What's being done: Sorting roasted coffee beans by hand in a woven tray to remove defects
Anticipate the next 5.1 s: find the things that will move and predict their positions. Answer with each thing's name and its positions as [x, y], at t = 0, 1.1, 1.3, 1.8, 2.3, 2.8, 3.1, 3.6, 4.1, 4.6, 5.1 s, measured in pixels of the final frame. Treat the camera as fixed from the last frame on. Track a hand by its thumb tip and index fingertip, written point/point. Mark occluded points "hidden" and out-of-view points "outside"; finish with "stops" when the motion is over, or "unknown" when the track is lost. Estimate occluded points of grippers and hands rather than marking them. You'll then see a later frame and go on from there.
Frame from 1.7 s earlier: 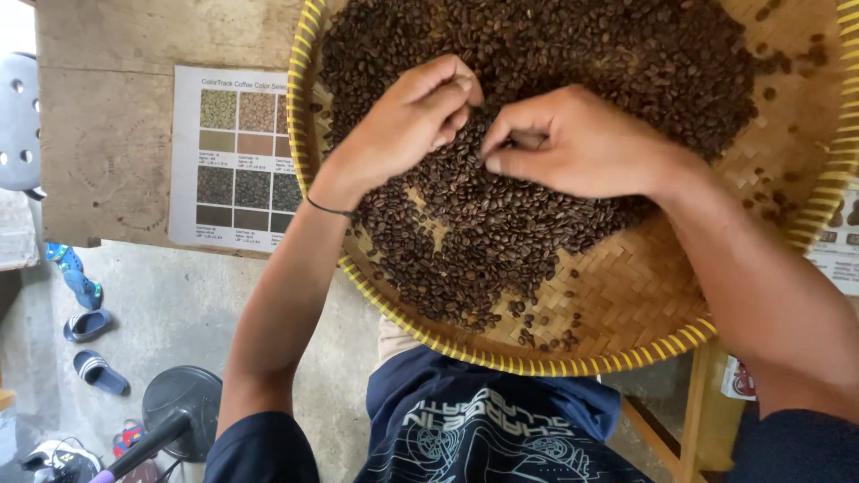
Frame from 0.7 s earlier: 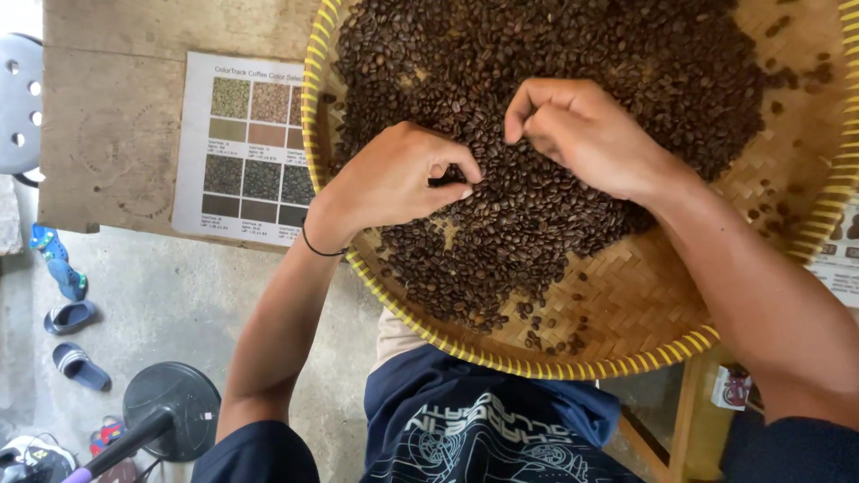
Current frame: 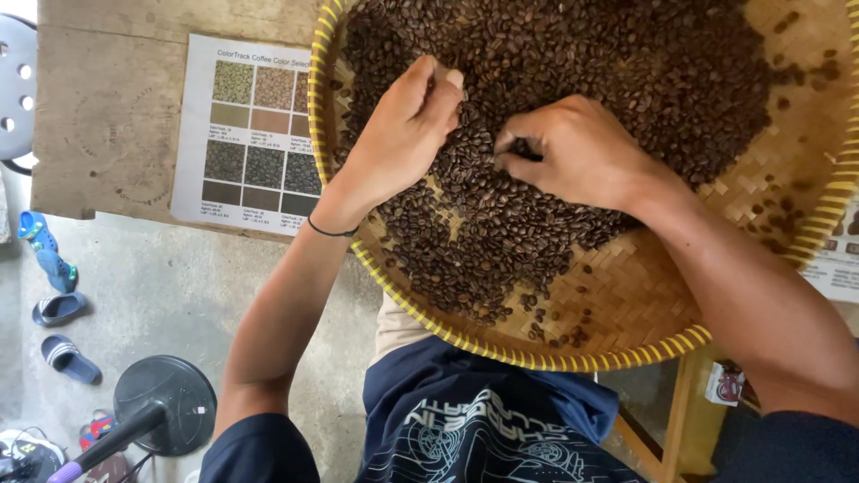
pile of roasted coffee beans: [537, 114] [537, 114] [537, 114] [537, 114] [537, 114] [537, 114] [537, 114] [550, 99] [546, 93] [537, 100] [533, 100]
small handful of defective coffee beans: hidden [498, 124] [581, 124] [604, 74] [683, 50] [700, 63] [710, 71] hidden hidden hidden hidden
left hand: [460, 79]/[442, 109] [492, 61]/[528, 71] [550, 62]/[585, 89] [588, 31]/[620, 7] outside outside outside [655, 160]/[663, 78] [663, 234]/[727, 177] [627, 151]/[662, 80] [545, 41]/outside
right hand: [499, 161]/[492, 150] [605, 46]/[614, 77] [645, 23]/[644, 54] outside outside outside/[688, 6] outside/[746, 7] outside outside [711, 75]/[750, 14] [552, 133]/[569, 51]

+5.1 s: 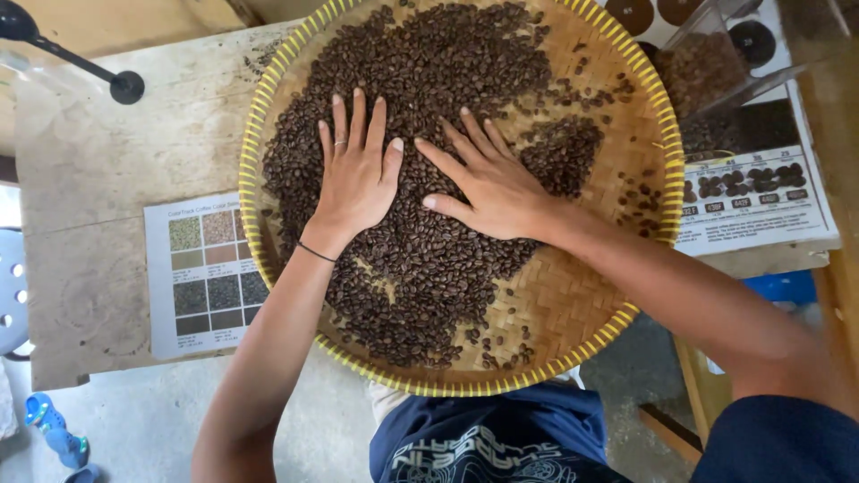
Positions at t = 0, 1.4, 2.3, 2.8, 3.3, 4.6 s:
pile of roasted coffee beans: [423, 174] [429, 188] [434, 190] [434, 197] [435, 198] [425, 187]
left hand: [399, 140]/[383, 100] [479, 205]/[462, 139] [447, 300]/[446, 232] [443, 239]/[438, 171] [376, 142]/[366, 94] [387, 156]/[380, 159]
right hand: [426, 202]/[418, 141] [540, 167]/[521, 147] [517, 268]/[478, 232] [478, 233]/[449, 207] [472, 113]/[439, 117] [430, 196]/[417, 190]

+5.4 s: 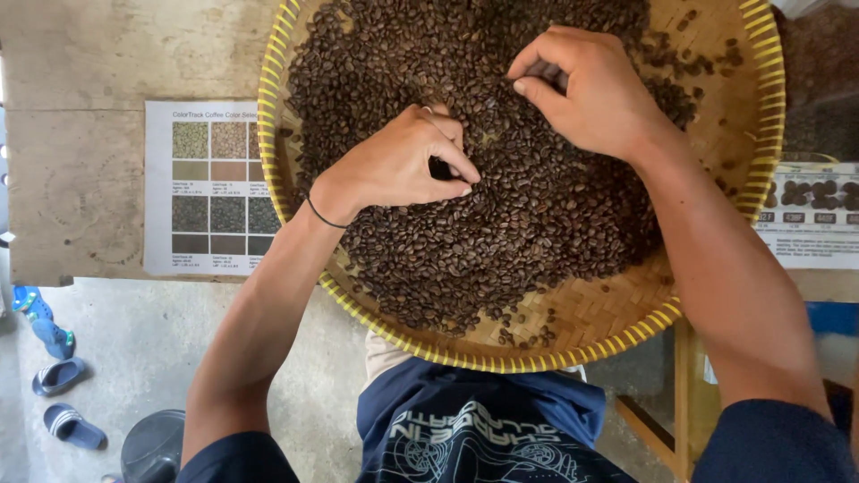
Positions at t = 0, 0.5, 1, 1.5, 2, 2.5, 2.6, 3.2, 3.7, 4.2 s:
left hand: [472, 192]/[478, 184] [466, 123]/[472, 129] [402, 50]/[415, 45] [479, 41]/[487, 31] [468, 47]/[467, 26] [449, 31]/[454, 31] [434, 11]/[449, 29] outside outside outside
right hand: [519, 82]/[514, 74] [569, 21]/[566, 26] [625, 2]/outside [538, 71]/[535, 73] [575, 12]/[569, 19] outside outside [548, 44]/[546, 45] [536, 69]/[531, 61] [530, 62]/[531, 55]

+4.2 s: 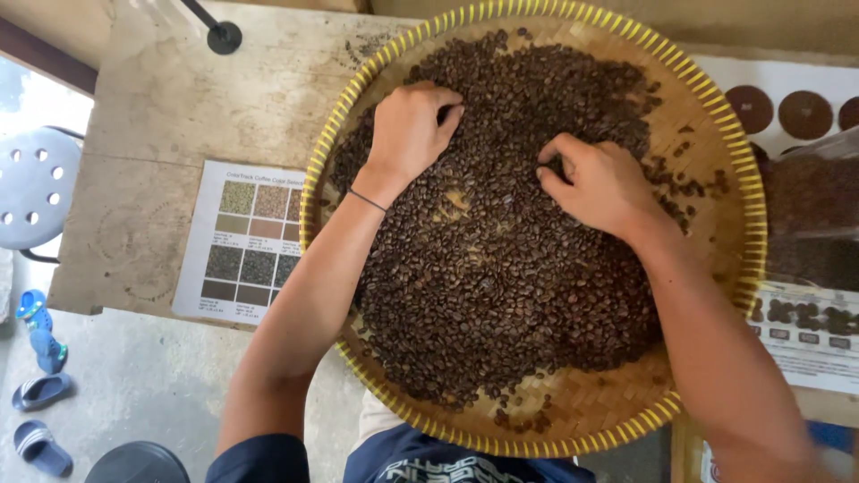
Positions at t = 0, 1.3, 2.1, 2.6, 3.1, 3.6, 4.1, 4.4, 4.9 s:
left hand: [458, 107]/[461, 102] [394, 87]/[413, 84] [429, 110]/[429, 111] [419, 97]/[401, 125] [432, 98]/[425, 117] [439, 109]/[430, 131] [429, 135]/[414, 150] [405, 132]/[418, 132] [413, 144]/[420, 144]
right hand: [541, 172]/[543, 165] [567, 131]/[553, 153] [549, 145]/[544, 168] [546, 147]/[541, 169] [546, 144]/[536, 173] [492, 135]/[488, 163] [460, 183]/[458, 177] [444, 180]/[439, 171] [453, 186]/[459, 183]

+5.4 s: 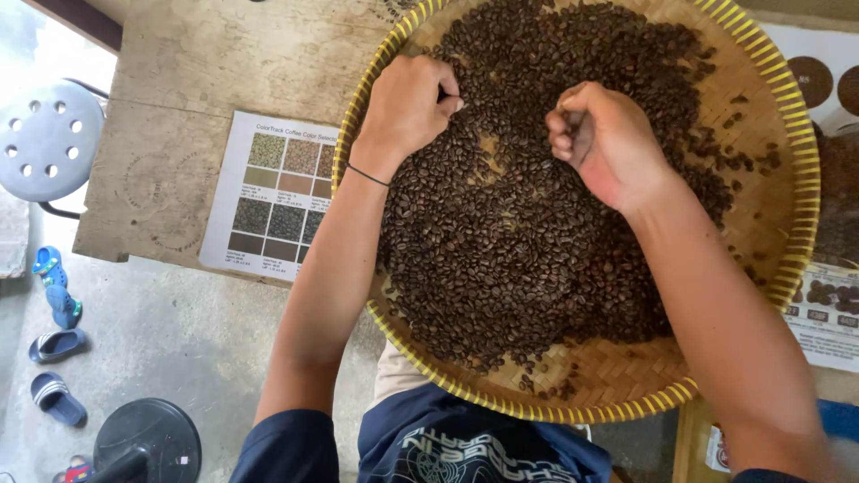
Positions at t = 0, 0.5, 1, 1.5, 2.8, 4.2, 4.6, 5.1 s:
pile of roasted coffee beans: [548, 185] [548, 185] [548, 185] [548, 185] [548, 185] [568, 197] [537, 190] [528, 182]
left hand: [456, 105]/[455, 105] [471, 78]/[462, 94] [461, 45]/[449, 65] [474, 47]/[481, 68] [668, 151]/[643, 78] [557, 224]/[526, 141] [527, 221]/[495, 147] [529, 236]/[504, 166]
right hand: [563, 108]/[569, 108] [483, 162]/[467, 159] [461, 177]/[452, 170] [501, 145]/[494, 148] [509, 144]/[484, 116] [809, 158]/[795, 131] [435, 114]/[424, 104] [391, 110]/[380, 109]

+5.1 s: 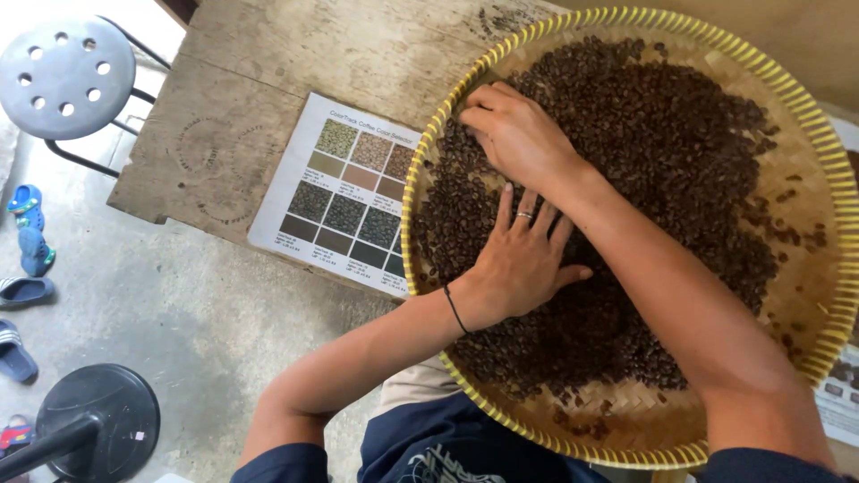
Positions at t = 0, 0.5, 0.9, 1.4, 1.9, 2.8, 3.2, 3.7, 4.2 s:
pile of roasted coffee beans: [597, 221] [606, 224] [619, 230] [631, 234] [631, 233] [629, 229] [635, 233] [632, 234] [620, 234]
left hand: [588, 273]/[575, 201] [593, 272]/[583, 218] [564, 173]/[586, 186] [617, 133]/[641, 135] [616, 114]/[631, 119] [631, 135]/[649, 138] [670, 137]/[658, 152] [655, 193]/[679, 189] [615, 195]/[639, 179]
right hand: [478, 126]/[466, 122] [554, 166]/[550, 154] [627, 207]/[615, 190] [686, 201]/[660, 187] [638, 204]/[642, 183] [603, 220]/[606, 228] [689, 167]/[670, 182] [695, 210]/[672, 203] [731, 190]/[718, 178]

